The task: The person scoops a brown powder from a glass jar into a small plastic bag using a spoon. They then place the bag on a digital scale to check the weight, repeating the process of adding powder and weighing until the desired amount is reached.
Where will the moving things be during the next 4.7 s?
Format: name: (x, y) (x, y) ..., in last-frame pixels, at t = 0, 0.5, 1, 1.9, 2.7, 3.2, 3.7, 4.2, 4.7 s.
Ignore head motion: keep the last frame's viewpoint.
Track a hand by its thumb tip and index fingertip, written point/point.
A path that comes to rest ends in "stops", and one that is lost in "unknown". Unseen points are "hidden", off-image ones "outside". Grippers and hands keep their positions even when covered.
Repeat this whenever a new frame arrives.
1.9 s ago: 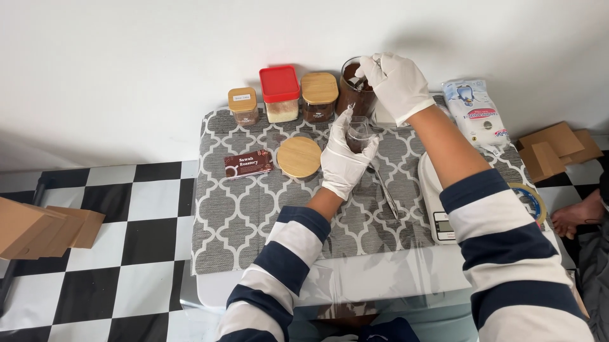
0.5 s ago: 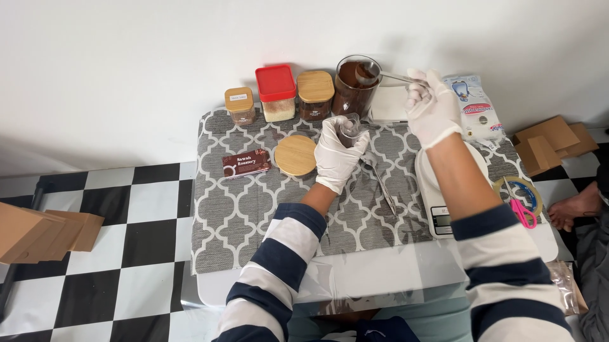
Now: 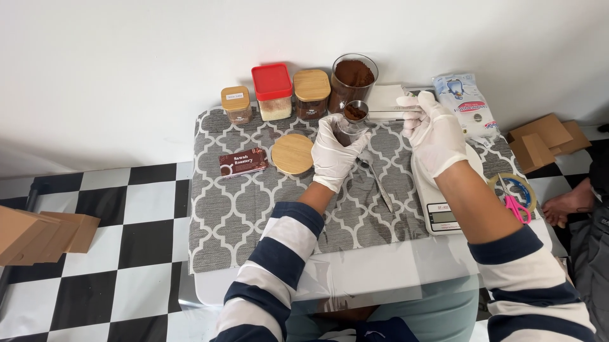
metal measuring scoop: (378, 110) (366, 127) (355, 135) (350, 71) (373, 72) (378, 70) (380, 112) (356, 135) (357, 131)
right hand: (422, 94)/(414, 101) (387, 114)/(381, 122) (373, 149)/(366, 150) (361, 52)/(352, 66) (411, 64)/(394, 67) (414, 67)/(401, 69) (424, 90)/(406, 98) (361, 145)/(365, 147) (389, 146)/(393, 150)

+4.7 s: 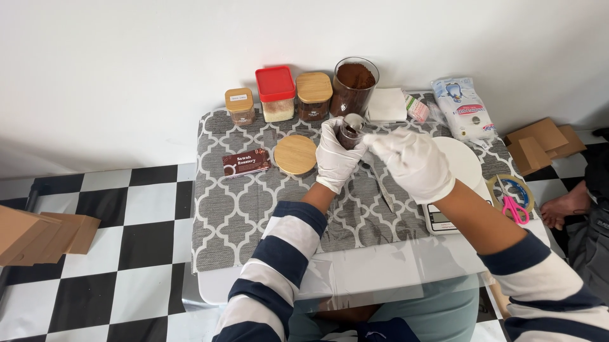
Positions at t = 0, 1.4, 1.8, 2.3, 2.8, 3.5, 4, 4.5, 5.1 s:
metal measuring scoop: (360, 130) (351, 71) (356, 73) (370, 83) (379, 70) (369, 123) (358, 133) (382, 73) (365, 89)
right hand: (391, 144)/(395, 149) (375, 36)/(375, 54) (382, 51)/(369, 64) (402, 79)/(400, 81) (417, 71)/(415, 71) (396, 119)/(385, 121) (372, 160)/(373, 156) (418, 72)/(424, 65) (492, 135)/(490, 124)

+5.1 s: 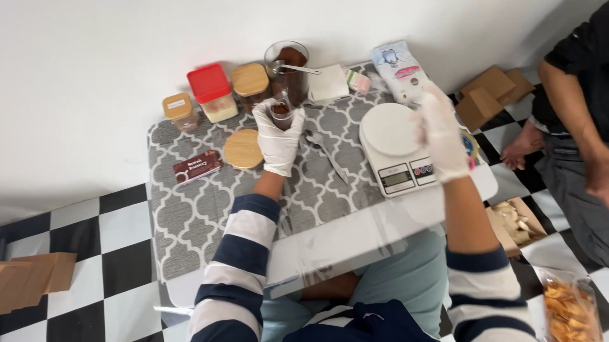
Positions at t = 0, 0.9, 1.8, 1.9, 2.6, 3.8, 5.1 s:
small clear plastic bag: (281, 111) (306, 205) (314, 208) (313, 208) (321, 213) (315, 208) (295, 214)
white digital kitchen scale: (397, 150) (397, 150) (389, 151) (387, 150) (380, 162) stops
left hand: (302, 109)/(274, 102) (335, 204)/(301, 193) (343, 209)/(307, 194) (344, 209)/(306, 194) (337, 222)/(307, 204) (292, 210)/(296, 210) (321, 206)/(303, 199)
right hand: (416, 89)/(418, 79) (404, 192)/(411, 173) (403, 115)/(405, 109) (397, 105)/(398, 105) (337, 209)/(340, 205) (340, 214)/(339, 209) (315, 222)/(313, 220)

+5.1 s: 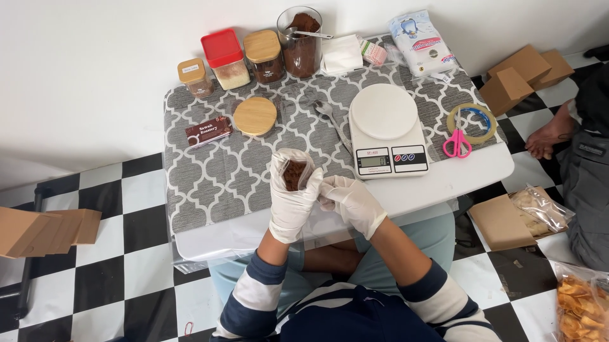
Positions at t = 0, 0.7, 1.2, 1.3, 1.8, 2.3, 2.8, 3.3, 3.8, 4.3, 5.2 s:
small clear plastic bag: (297, 176) (304, 180) (296, 180) (299, 182) (296, 179) (292, 176) (295, 175) (290, 175) (285, 168) (307, 134) (388, 76)
left hand: (321, 167)/(304, 157) (322, 170)/(306, 162) (314, 170)/(301, 163) (322, 171)/(307, 163) (308, 167)/(293, 160) (306, 160)/(291, 157) (303, 164)/(288, 159) (307, 158)/(291, 152) (298, 154)/(285, 148) (326, 120)/(309, 104) (419, 74)/(400, 51)
right hand: (318, 187)/(315, 187) (323, 197)/(320, 191) (328, 197)/(315, 198) (323, 193)/(319, 200) (325, 194)/(324, 193) (319, 189)/(320, 193) (322, 194)/(322, 192) (323, 182)/(323, 185) (315, 173)/(311, 175) (329, 162)/(318, 161) (386, 122)/(395, 112)

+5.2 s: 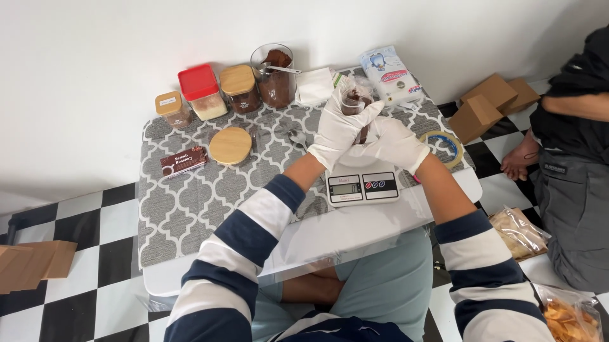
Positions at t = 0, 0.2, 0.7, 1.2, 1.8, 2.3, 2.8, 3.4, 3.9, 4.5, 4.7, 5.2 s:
metal measuring scoop: (280, 68) (280, 68) (280, 68) (280, 68) (280, 68) (280, 68) (280, 68) (280, 68) (256, 63) (290, 56) (291, 66) (295, 54)
small clear plastic bag: (356, 109) (358, 108) (359, 113) (357, 115) (354, 121) (354, 116) (353, 107) (258, 138) (265, 140) (263, 140) (259, 140) (258, 140)
left hand: (384, 107)/(365, 86) (383, 108)/(367, 87) (385, 132)/(362, 94) (380, 132)/(348, 78) (315, 121)/(316, 81) (374, 137)/(334, 75) (370, 114)/(354, 97) (276, 140)/(257, 132) (280, 142)/(256, 126) (278, 145)/(257, 129) (280, 142)/(255, 125) (276, 137)/(257, 125)
right hand: (357, 152)/(366, 142) (358, 149)/(362, 140) (346, 152)/(345, 128) (340, 151)/(344, 115) (441, 132)/(384, 87) (375, 143)/(368, 92) (342, 154)/(342, 141) (298, 56)/(306, 56) (260, 47)/(273, 64) (323, 40)/(307, 48) (323, 57)/(311, 61) (331, 51)/(323, 52)

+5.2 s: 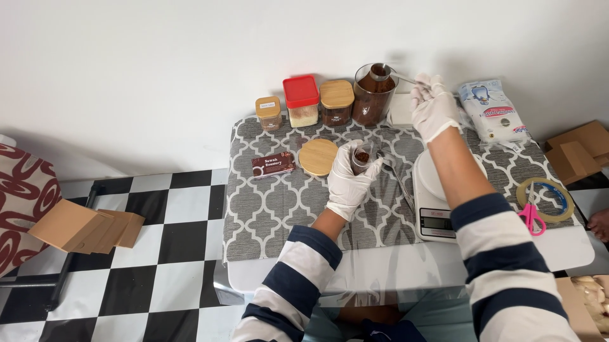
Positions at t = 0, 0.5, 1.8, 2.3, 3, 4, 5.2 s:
metal measuring scoop: (398, 76) (401, 133) (372, 165) (392, 133) (382, 89) stops
small clear plastic bag: (361, 159) (367, 162) (364, 162) (361, 161) (360, 158) (363, 160) (463, 156)
left hand: (380, 159)/(361, 143) (386, 164)/(364, 149) (383, 164)/(357, 151) (383, 159)/(356, 148) (386, 163)/(356, 148) (386, 165)/(357, 140) (361, 159)/(341, 134)
right hand: (437, 78)/(427, 78) (448, 113)/(436, 121) (408, 152)/(400, 150) (432, 121)/(422, 133) (405, 91)/(428, 82) (375, 163)/(374, 156) (481, 155)/(493, 143)

